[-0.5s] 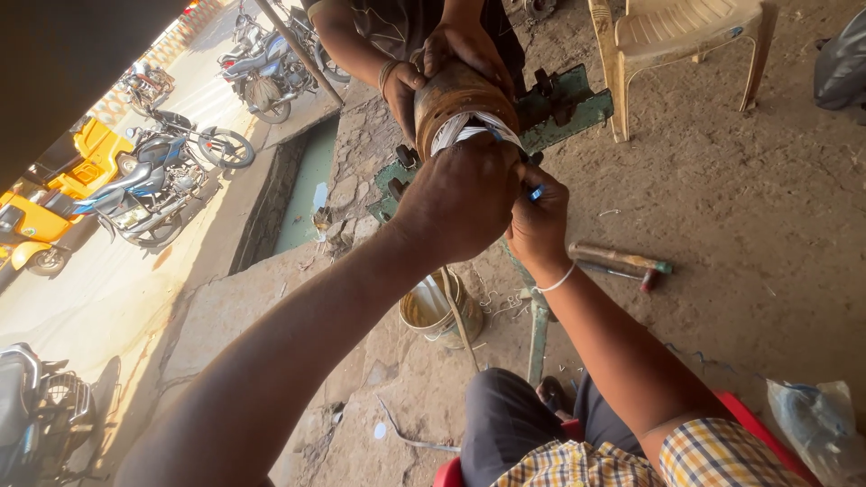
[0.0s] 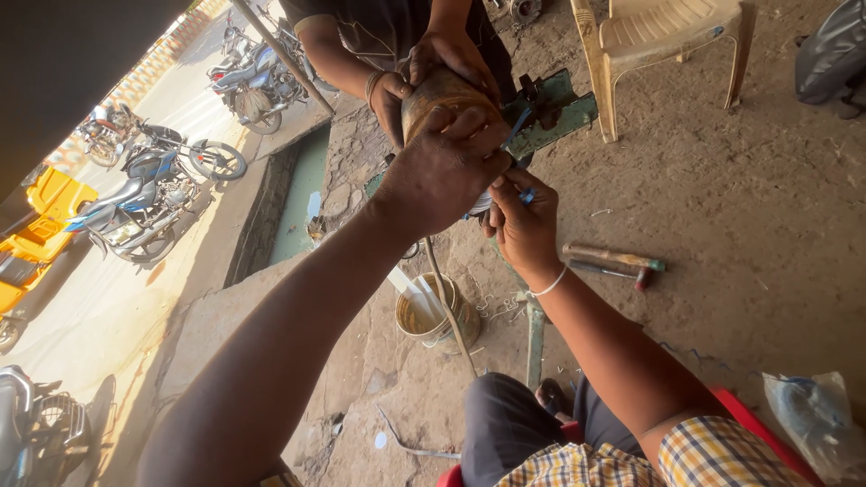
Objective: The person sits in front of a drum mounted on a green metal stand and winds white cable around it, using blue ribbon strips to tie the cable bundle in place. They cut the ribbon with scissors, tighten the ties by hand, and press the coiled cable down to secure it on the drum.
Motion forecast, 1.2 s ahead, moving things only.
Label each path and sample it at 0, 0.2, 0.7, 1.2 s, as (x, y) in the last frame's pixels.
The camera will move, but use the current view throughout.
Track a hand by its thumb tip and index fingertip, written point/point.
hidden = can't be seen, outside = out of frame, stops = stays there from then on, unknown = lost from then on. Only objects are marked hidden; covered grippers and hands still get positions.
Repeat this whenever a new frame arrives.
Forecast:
blue ribbon strip: (522, 189) (523, 188) (493, 154) (485, 178)
left hand: (486, 187)/(494, 163) (486, 179)/(483, 165) (486, 193)/(479, 173) (465, 215)/(481, 183)

